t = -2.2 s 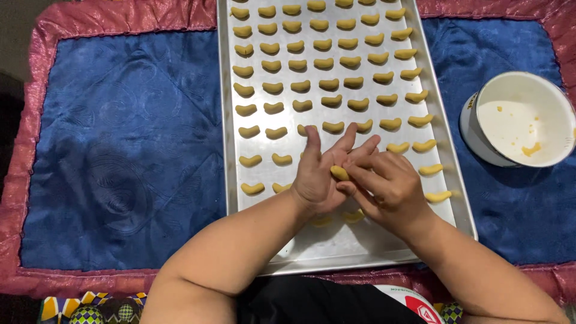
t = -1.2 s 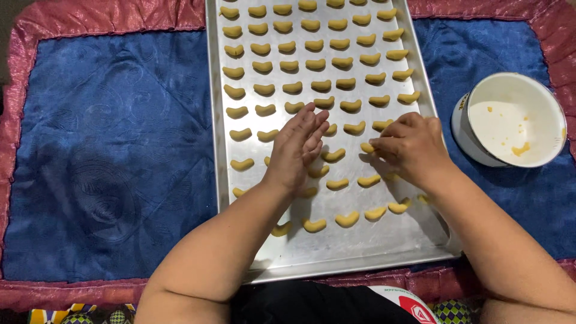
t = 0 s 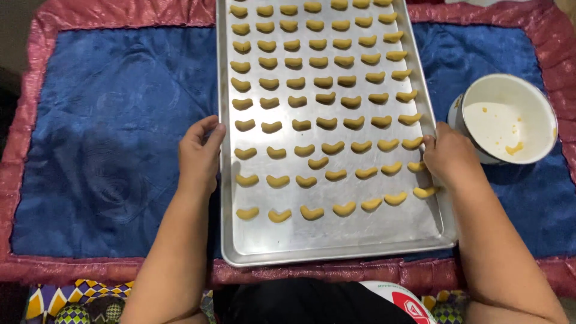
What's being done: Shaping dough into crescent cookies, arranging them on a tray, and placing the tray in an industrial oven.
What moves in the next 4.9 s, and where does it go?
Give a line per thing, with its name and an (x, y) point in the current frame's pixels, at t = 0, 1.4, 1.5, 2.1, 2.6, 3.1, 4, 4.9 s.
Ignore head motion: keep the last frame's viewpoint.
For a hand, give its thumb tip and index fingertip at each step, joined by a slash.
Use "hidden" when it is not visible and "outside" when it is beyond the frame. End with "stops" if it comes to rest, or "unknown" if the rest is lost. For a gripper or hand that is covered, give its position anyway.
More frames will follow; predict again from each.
large metal baking tray of crescent cookies: (324, 106) (327, 108) (325, 109) (324, 110) (327, 113) (333, 120) (338, 103) (333, 92)
crescent-shaped piece of yellow dough: (361, 147) (358, 148) (357, 148) (365, 147) (369, 146) (368, 155) (366, 156) (369, 160)
left hand: (222, 126)/(217, 117) (227, 137)/(223, 125) (225, 138)/(228, 127) (224, 140)/(228, 132) (221, 131)/(224, 125) (220, 139)/(215, 135) (226, 147)/(220, 129) (236, 148)/(231, 134)
right hand: (426, 138)/(437, 139) (431, 135)/(437, 138) (428, 137)/(436, 138) (429, 135)/(441, 141) (434, 131)/(445, 139) (433, 139)/(437, 152) (432, 145)/(433, 142) (435, 144)/(442, 150)

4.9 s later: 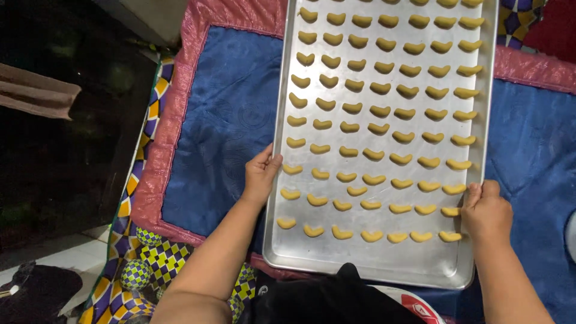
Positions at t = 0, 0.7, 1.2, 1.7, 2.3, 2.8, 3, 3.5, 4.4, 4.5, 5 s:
large metal baking tray of crescent cookies: (379, 121) (379, 119) (378, 119) (378, 119) (379, 120) (381, 119) (380, 117) (377, 121) (271, 104) stops
crescent-shaped piece of yellow dough: (401, 184) (400, 184) (400, 184) (400, 185) (400, 184) (400, 183) (402, 182) (403, 180) (298, 158) stops
left hand: (280, 156)/(279, 142) (281, 155)/(281, 141) (281, 157)/(280, 145) (280, 159)/(279, 146) (279, 159)/(278, 146) (280, 159)/(277, 145) (281, 159)/(279, 145) (274, 143)/(276, 138) (185, 137)/(184, 128) stops
right hand: (475, 186)/(482, 194) (473, 185)/(481, 193) (475, 185)/(484, 192) (475, 183)/(483, 189) (476, 181)/(485, 187) (479, 175)/(488, 182) (478, 173)/(487, 180) (488, 172)/(487, 190) (366, 146)/(369, 153) stops

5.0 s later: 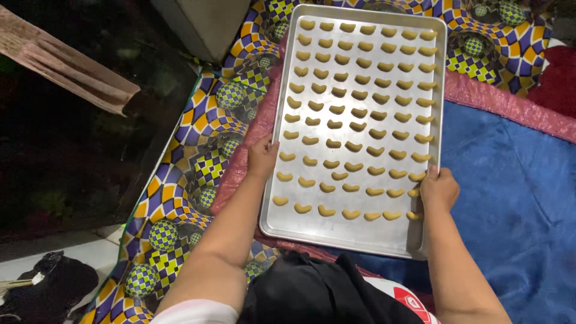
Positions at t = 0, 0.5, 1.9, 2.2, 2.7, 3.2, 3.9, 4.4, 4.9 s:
large metal baking tray of crescent cookies: (357, 122) (359, 120) (426, 146) (428, 148) (426, 148) (429, 149) stops
crescent-shaped piece of yellow dough: (375, 171) (377, 169) (446, 186) (446, 190) stops
left hand: (276, 143)/(274, 134) (277, 142)/(276, 136) (345, 155)/(342, 136) (347, 164)/(349, 140) (346, 164)/(350, 140) (346, 168)/(354, 144) (346, 165)/(348, 140) (345, 167)/(347, 139) (349, 169)/(354, 141)
right hand: (434, 167)/(434, 174) (437, 166)/(434, 176) (521, 186)/(517, 196) (516, 191)/(514, 201) (512, 194)/(507, 203) (515, 194)/(511, 202) (519, 201)/(518, 207) stops

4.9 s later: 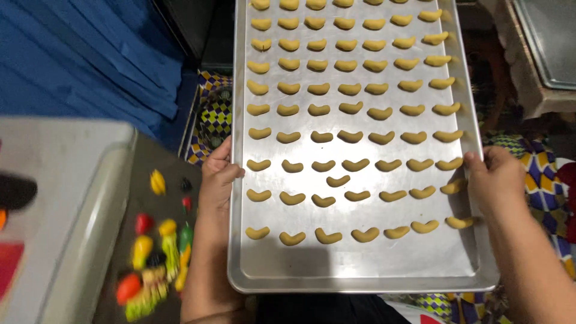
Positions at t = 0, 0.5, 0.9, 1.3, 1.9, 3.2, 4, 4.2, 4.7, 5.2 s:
large metal baking tray of crescent cookies: (351, 115) (351, 118) (349, 116) (347, 119) (356, 117) (345, 39) outside outside outside outside
crescent-shaped piece of yellow dough: (388, 166) (389, 166) (387, 166) (385, 167) (392, 166) (377, 81) outside outside outside outside
left hand: (245, 174)/(244, 133) (247, 171)/(249, 130) (246, 173)/(250, 128) (245, 169)/(251, 127) (239, 160)/(248, 141) (249, 167)/(253, 164) (257, 27)/(259, 29) (253, 12)/(259, 15) (268, 192)/(278, 183) (291, 168)/(284, 163)
right hand: (470, 155)/(472, 158) (475, 153)/(476, 157) (476, 151)/(480, 158) (474, 147)/(481, 158) (465, 141)/(478, 155) (458, 166)/(446, 156) (450, 30)/(439, 28) (445, 11)/(447, 11) (426, 135)/(417, 135) (377, 170)/(374, 157)

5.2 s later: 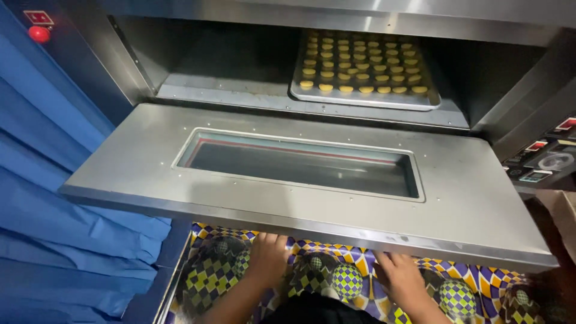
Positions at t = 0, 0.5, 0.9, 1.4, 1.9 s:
steel oven door with window and black handle: (299, 163) (302, 162) (311, 144) (322, 114) (313, 101)
left hand: (289, 256)/(284, 249) (298, 246)/(291, 231) (293, 220)/(299, 198) (309, 122)/(303, 105) (311, 86)/(307, 63)
right hand: (380, 274)/(377, 257) (378, 277)/(377, 267) (399, 240)/(396, 223) (416, 139)/(418, 112) (415, 87)/(424, 76)

